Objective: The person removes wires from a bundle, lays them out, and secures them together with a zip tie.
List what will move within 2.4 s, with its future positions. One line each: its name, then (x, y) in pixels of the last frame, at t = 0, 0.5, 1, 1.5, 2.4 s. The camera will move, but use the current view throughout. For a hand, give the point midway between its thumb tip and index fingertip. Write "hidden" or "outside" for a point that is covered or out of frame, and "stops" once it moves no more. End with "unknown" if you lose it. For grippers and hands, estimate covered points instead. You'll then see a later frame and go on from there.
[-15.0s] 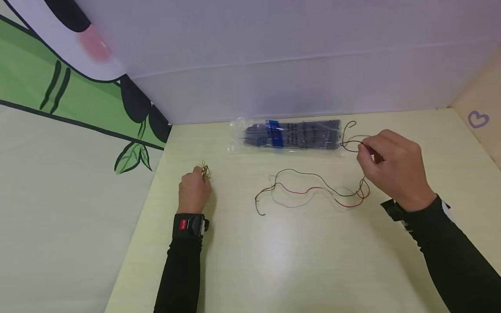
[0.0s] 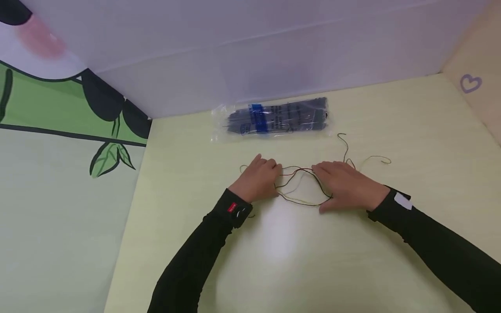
black wire: (315, 177) (304, 181) (308, 177) (314, 172) hidden
dark brown wire: (305, 203) (303, 189) (311, 187) (318, 192) (321, 198)
yellow wire: (301, 200) (303, 184) (306, 181) (314, 180) (317, 186)
bunch of red, green and white wires: (301, 172) (301, 182) (306, 177) (311, 173) (315, 172)
left hand: (271, 181) (258, 184) (254, 185) (270, 188) (259, 183)
right hand: (308, 189) (329, 183) (346, 180) (334, 183) (316, 124)

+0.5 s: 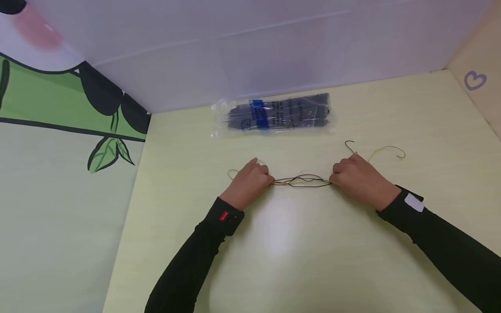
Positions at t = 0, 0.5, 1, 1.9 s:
black wire: (305, 178) (309, 175) (316, 169) hidden
dark brown wire: (304, 186) (312, 185) (319, 190) (322, 196)
yellow wire: (304, 181) (307, 178) (316, 177) (318, 184)
bunch of red, green and white wires: (302, 179) (307, 175) (312, 170) (316, 169)
left hand: (259, 181) (255, 182) (271, 185) (260, 180)
right hand: (330, 181) (348, 178) (335, 181) (318, 121)

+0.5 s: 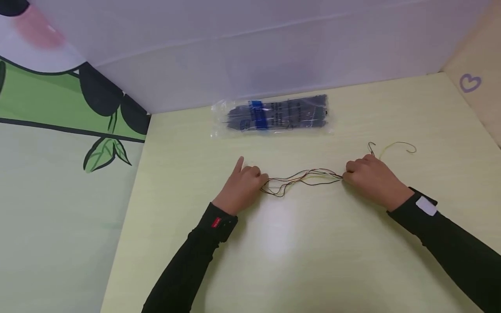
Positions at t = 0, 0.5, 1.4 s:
dark brown wire: (310, 184) (317, 189) (320, 195)
yellow wire: (305, 178) (314, 177) (316, 183)
bunch of red, green and white wires: (305, 175) (310, 170) (314, 169)
left hand: (254, 182) (269, 185) (259, 180)
right hand: (346, 178) (333, 180) (316, 122)

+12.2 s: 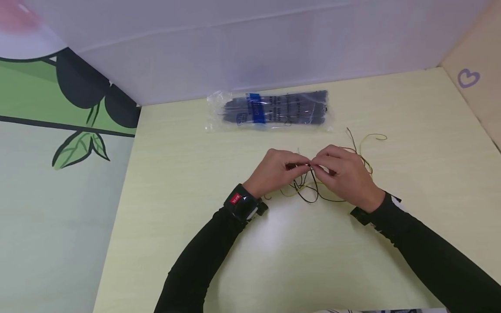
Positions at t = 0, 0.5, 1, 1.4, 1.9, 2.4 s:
yellow wire: (369, 136) (369, 136) (369, 136) (369, 136) (327, 181) (325, 177)
bunch of red, green and white wires: (310, 177) (310, 177) (310, 177) (310, 177) (325, 171) (320, 171)
black zip tie: (308, 190) (304, 191) (298, 176) (308, 164) (327, 154) (325, 170)
left hand: (303, 168) (304, 168) (294, 170) (288, 172) (281, 176) (281, 177)
right hand: (305, 166) (307, 167) (319, 163) (339, 150) (368, 132) (316, 166)

